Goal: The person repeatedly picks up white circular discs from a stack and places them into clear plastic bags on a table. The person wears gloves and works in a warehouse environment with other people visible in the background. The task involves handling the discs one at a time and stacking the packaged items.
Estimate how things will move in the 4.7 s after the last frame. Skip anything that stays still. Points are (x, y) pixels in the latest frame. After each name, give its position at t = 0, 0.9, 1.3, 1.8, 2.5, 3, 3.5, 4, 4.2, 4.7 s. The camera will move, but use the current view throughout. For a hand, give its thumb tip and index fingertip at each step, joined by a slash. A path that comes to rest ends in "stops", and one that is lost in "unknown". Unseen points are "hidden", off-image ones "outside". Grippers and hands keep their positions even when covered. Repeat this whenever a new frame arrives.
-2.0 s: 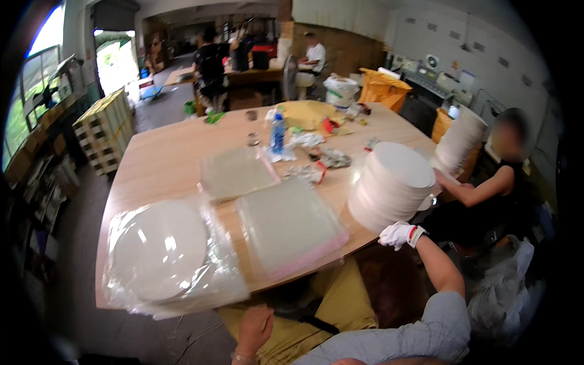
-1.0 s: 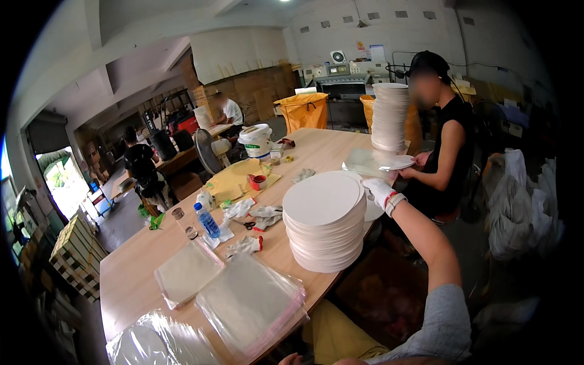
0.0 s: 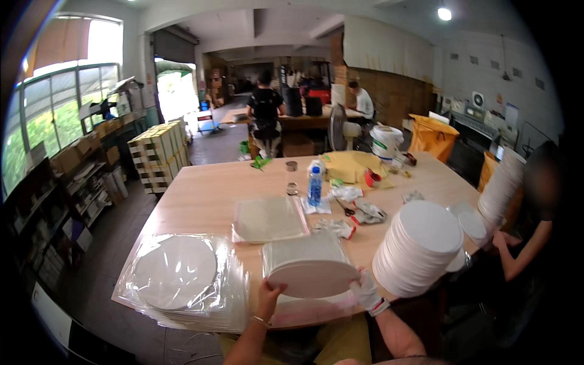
white circular disc: (313, 278) (342, 330) (330, 301) (322, 295) (324, 282) stops
clear plastic bag: (306, 254) (309, 274) (306, 269) (304, 279) (320, 287) stops
left hand: (287, 286)/(279, 276) (292, 296)/(290, 295) (283, 294)/(277, 290) (321, 310)/(320, 305) (322, 341)/(319, 334) (294, 331)/(301, 336) (287, 342)/(296, 344) (281, 340)/(292, 342) (277, 340)/(287, 342) (284, 336)/(288, 329)
right hand: (352, 283)/(355, 272) (379, 340)/(375, 336) (352, 322)/(351, 316) (347, 320)/(348, 313) (339, 317)/(338, 308) (366, 304)/(366, 303) (295, 345)/(296, 342) (426, 343)/(431, 333) (380, 327)/(384, 313) (367, 316)/(366, 314)

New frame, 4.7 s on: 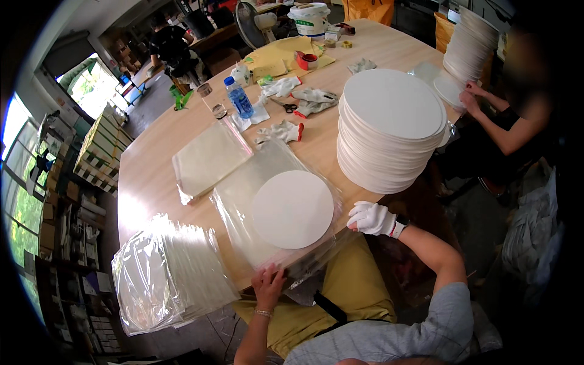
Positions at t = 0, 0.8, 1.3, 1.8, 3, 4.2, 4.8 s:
white circular disc: (293, 209) (295, 219) (295, 219) (295, 223) (183, 261) (128, 293) (128, 293)
clear plastic bag: (290, 219) (290, 216) (291, 215) (291, 218) (195, 244) (141, 284) (141, 284)
left hand: (279, 279)/(278, 271) (269, 261)/(268, 269) (298, 259)/(281, 243) (287, 270)/(293, 269) (196, 317)/(188, 308) (195, 323)/(188, 307) (248, 297)/(251, 290)
right hand: (356, 228)/(354, 228) (345, 210)/(354, 211) (348, 207)/(358, 207) (351, 217)/(353, 222) (271, 250)/(259, 238) (452, 127)/(448, 124) (445, 114)/(444, 119)

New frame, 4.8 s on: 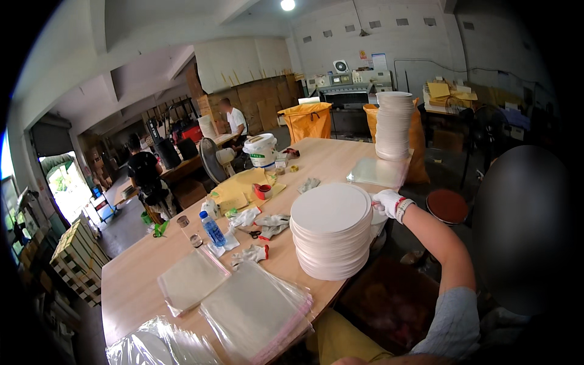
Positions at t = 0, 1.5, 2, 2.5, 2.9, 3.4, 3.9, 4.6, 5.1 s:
white circular disc: (331, 207) (250, 314) (275, 292) (316, 339) (286, 317) (279, 312) (275, 311) (271, 312) (271, 312)
clear plastic bag: (255, 312) (255, 312) (255, 312) (241, 311) (241, 305) (245, 307) (265, 314) (261, 314) (262, 319)
left hand: outside (236, 334)/(225, 332) (261, 350)/(252, 336) (256, 334)/(251, 333) (241, 332)/(240, 333) (294, 321)/(289, 319) (308, 347)/(310, 344) (278, 361)/(288, 361) outside
right hand: (373, 199)/(373, 202) (286, 299)/(279, 291) (325, 290)/(318, 285) (353, 322)/(344, 320) (319, 317)/(316, 315) (311, 318)/(308, 313) (305, 327)/(302, 325) (319, 306)/(321, 306) outside

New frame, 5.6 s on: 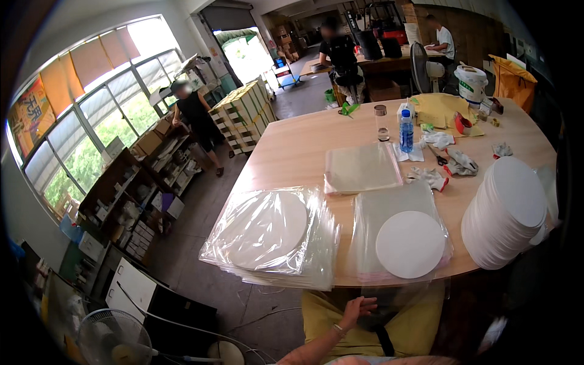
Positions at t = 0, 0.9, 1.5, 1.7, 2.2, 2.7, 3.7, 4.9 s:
white circular disc: (411, 244) (411, 244) (411, 244) (411, 244) (411, 244) (409, 254) (405, 257) (398, 259)
left hand: (361, 297)/(371, 300) (363, 290)/(373, 293) (362, 301)/(369, 303) (358, 297)/(365, 299) (363, 293)/(370, 288) (363, 290)/(364, 290) (358, 280)/(351, 275) (372, 284)/(376, 281)
right hand: (498, 310)/(498, 310) (443, 317)/(445, 310) (451, 306)/(472, 288) (453, 296)/(469, 276) (438, 288)/(440, 286) (446, 283)/(445, 284) (452, 270)/(456, 274) (432, 272)/(431, 270)

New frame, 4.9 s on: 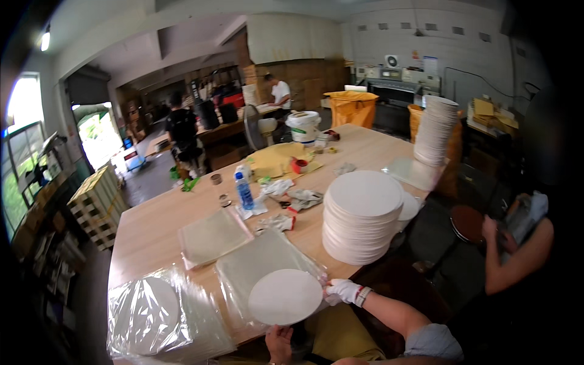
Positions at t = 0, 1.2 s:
white circular disc: (286, 297) (147, 290)
clear plastic bag: (281, 292) (145, 293)
left hand: (274, 326)/(276, 322) (143, 331)/(111, 323)
right hand: (324, 291)/(322, 290) (195, 301)/(185, 296)

